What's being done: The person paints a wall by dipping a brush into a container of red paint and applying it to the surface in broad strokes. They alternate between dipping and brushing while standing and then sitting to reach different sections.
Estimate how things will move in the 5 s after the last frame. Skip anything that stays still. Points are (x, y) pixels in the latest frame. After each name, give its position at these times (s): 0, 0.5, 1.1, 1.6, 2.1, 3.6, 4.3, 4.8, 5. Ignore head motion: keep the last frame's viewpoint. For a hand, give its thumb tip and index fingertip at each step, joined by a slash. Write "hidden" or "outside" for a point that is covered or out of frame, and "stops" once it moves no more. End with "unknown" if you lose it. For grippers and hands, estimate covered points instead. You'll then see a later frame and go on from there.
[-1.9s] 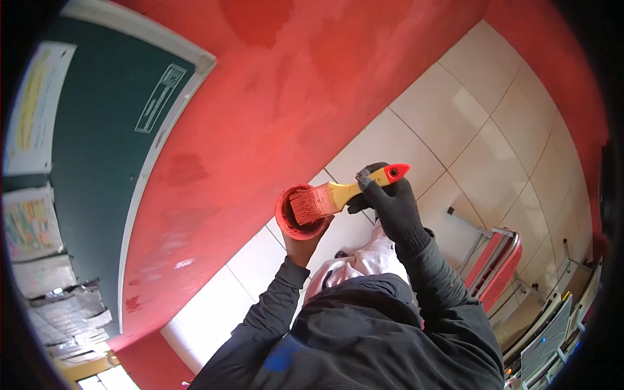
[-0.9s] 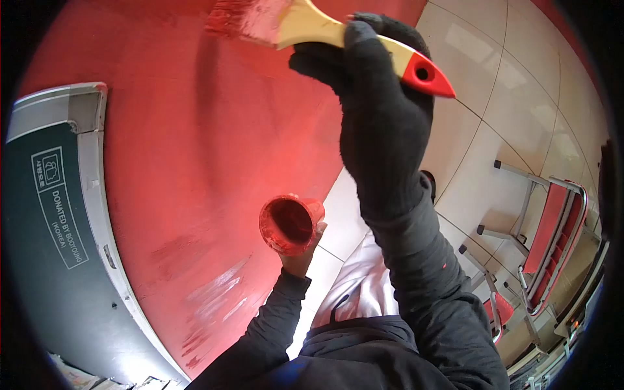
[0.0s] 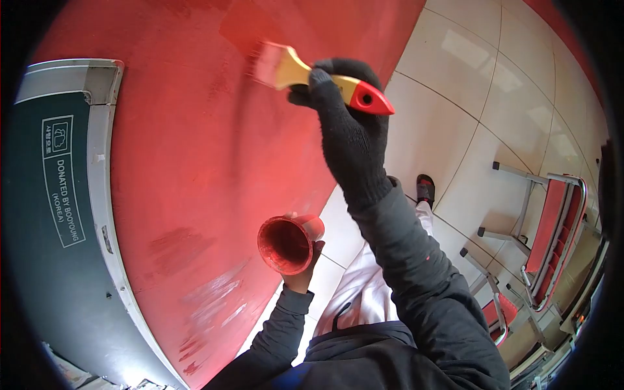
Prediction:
paintbrush with yellow and red handle: (307, 76) (294, 83) (273, 110) (289, 124) (305, 145) (336, 120) (367, 131) (421, 181) (390, 182)
red paint cup: (289, 243) (289, 250) (283, 253) (282, 254) (287, 256) (290, 264) (311, 238) (361, 187) (371, 185)
left hand: (323, 243)/(290, 218) (326, 247)/(292, 223) (317, 253)/(286, 231) (318, 250)/(284, 226) (322, 256)/(284, 229) (327, 264)/(286, 235) (344, 238)/(309, 211) (390, 197)/(364, 164) (398, 197)/(364, 164)
right hand: (320, 78)/(322, 68) (339, 92)/(330, 80) (302, 120)/(303, 101) (309, 132)/(310, 119) (311, 158)/(312, 148) (351, 122)/(349, 117) (376, 133)/(374, 131) (431, 193)/(440, 172) (395, 200)/(397, 178)

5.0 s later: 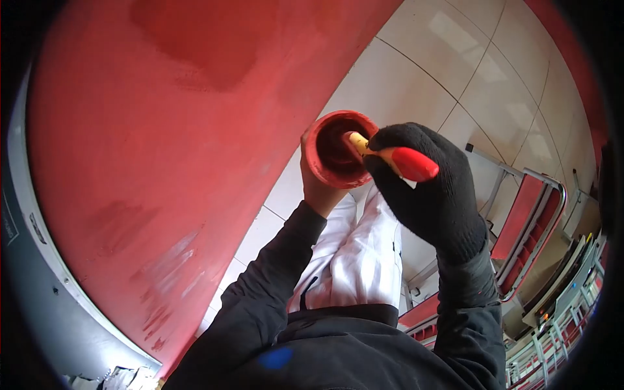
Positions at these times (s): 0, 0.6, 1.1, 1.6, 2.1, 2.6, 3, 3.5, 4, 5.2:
paintbrush with yellow and red handle: (371, 149) (343, 141) (371, 140) (385, 128) (367, 54) (339, 39) (343, 36) (345, 45) (324, 49) (313, 112)
red paint cup: (340, 150) (343, 148) (342, 146) (323, 133) (290, 130) (272, 168) (296, 166) (308, 140) (314, 146) (314, 160)
left hand: (371, 167)/(333, 125) (368, 160)/(335, 124) (371, 165)/(328, 123) (361, 154)/(318, 112) (326, 134)/(292, 113) (302, 165)/(267, 142) (324, 167)/(295, 146) (327, 141)/(316, 134) (329, 148)/(315, 141) (329, 158)/(318, 155)
right hand: (374, 173)/(380, 145) (344, 157)/(347, 136) (380, 139)/(389, 126) (407, 120)/(410, 114) (380, 54)/(379, 53) (347, 39)/(348, 38) (350, 37)/(351, 34) (360, 50)/(359, 43) (341, 48)/(333, 40) (327, 110)/(318, 111)

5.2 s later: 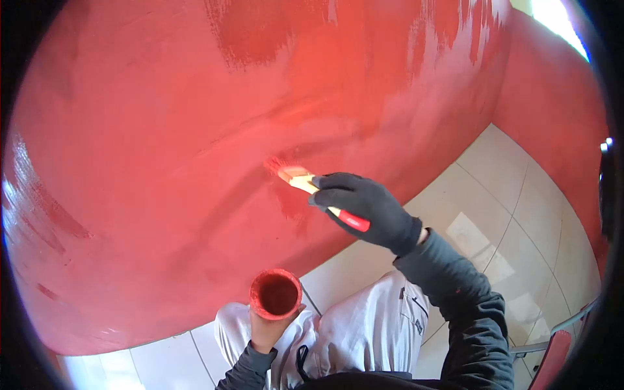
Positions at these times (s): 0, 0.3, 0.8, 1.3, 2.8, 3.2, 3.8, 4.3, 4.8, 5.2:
paintbrush with yellow and red handle: (310, 185) outside (382, 22) (314, 153) (262, 207) (282, 103) (336, 115) (344, 262) (324, 282) (291, 289)
red paint cup: (276, 294) (280, 293) (284, 294) (280, 299) (278, 306) (277, 307) (285, 308) (285, 300) (299, 299) (291, 298)
left hand: (298, 303)/(284, 290) (304, 306)/(290, 290) (307, 306)/(292, 288) (305, 313)/(284, 290) (304, 321)/(278, 294) (301, 321)/(276, 295) (309, 322)/(291, 298) (308, 311)/(288, 289) (320, 304)/(295, 284) (312, 306)/(284, 285)
right hand: (331, 197)/(318, 184) (401, 15)/(401, 2) (388, 44)/(386, 27) (332, 167)/(323, 159) (290, 209)/(273, 207) (302, 128)/(284, 116) (344, 140)/(342, 124) (346, 272)/(347, 264) (332, 276)/(336, 266) (291, 286)/(297, 277)

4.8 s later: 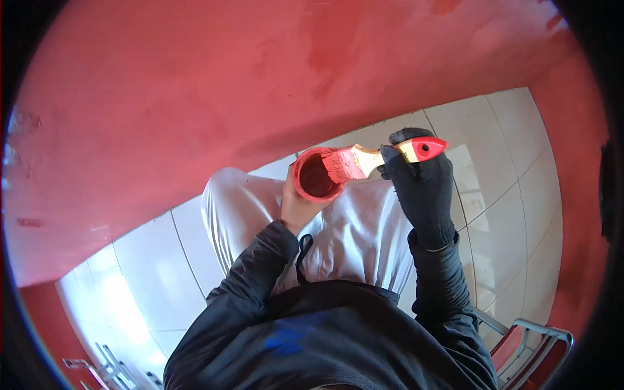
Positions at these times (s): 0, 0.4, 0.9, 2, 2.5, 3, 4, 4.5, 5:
paintbrush with yellow and red handle: (376, 158) (325, 160) (306, 161) (339, 151) (352, 156) (391, 107) (398, 27) (337, 107) (342, 103)
red paint cup: (318, 175) (308, 173) (300, 172) (301, 168) (304, 169) (318, 136) (287, 165) stops
left hand: (341, 187)/(316, 155) (332, 188)/(302, 155) (325, 188)/(293, 155) (322, 180)/(296, 151) (329, 182)/(303, 151) (338, 157)/(312, 123) (310, 178)/(289, 154) stops
right hand: (391, 153)/(397, 141) (326, 155)/(336, 144) (300, 159)/(310, 148) (356, 133)/(359, 132) (371, 144)/(371, 145) (415, 112)/(418, 103) (405, 48)/(406, 26) (353, 139)/(342, 133) (356, 138)/(343, 129)

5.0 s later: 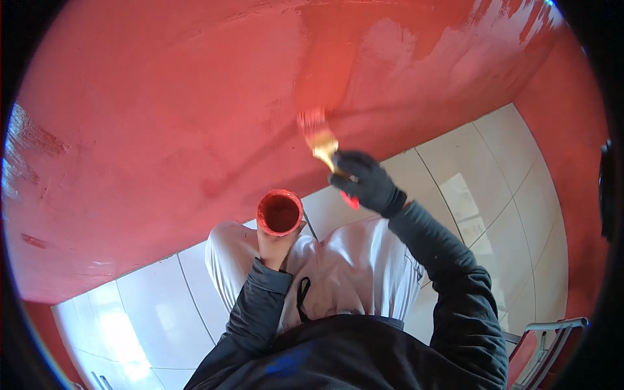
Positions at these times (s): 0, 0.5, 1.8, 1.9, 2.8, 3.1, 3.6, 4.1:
paintbrush with yellow and red handle: (328, 156) (349, 158) (351, 163) (365, 143) (359, 143) (355, 138) (348, 131) (320, 186)
left hand: (303, 226)/(283, 204) (302, 227)/(281, 206) (302, 225)/(295, 211) (311, 230)/(294, 206) (308, 231)/(289, 207) (305, 225)/(296, 209) (302, 227)/(288, 209) (301, 224)/(287, 209)
right hand: (342, 186)/(330, 179) (364, 177)/(356, 171) (362, 177)/(354, 168) (374, 158)/(367, 148) (365, 169)/(359, 158) (365, 159)/(357, 149) (357, 149)/(351, 140) (331, 202)/(324, 194)

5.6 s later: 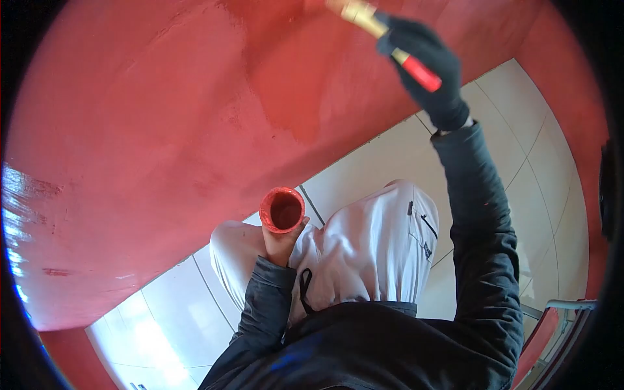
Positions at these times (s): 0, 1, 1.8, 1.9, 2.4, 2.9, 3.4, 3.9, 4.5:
paintbrush with yellow and red handle: (380, 34) (348, 118) (356, 120) (406, 50) (333, 134) (330, 123) (422, 96) (348, 166) (316, 184)
red paint cup: (283, 211) (284, 208) (286, 208) (287, 209) (288, 209) (288, 211) (285, 207) (293, 204) (295, 204)
left hand: (301, 218)/(287, 203) (307, 220)/(287, 199) (310, 221)/(290, 199) (311, 220)/(293, 202) (309, 219)/(294, 202) (314, 223)/(296, 200) (310, 220)/(287, 197) (316, 218)/(296, 191) (319, 212)/(293, 184)
right hand: (387, 63)/(380, 46) (365, 130)/(356, 114) (370, 136)/(365, 121) (413, 74)/(415, 61) (351, 138)/(351, 125) (336, 143)/(339, 127) (425, 107)/(430, 102) (363, 162)/(364, 157) (318, 182)/(327, 172)

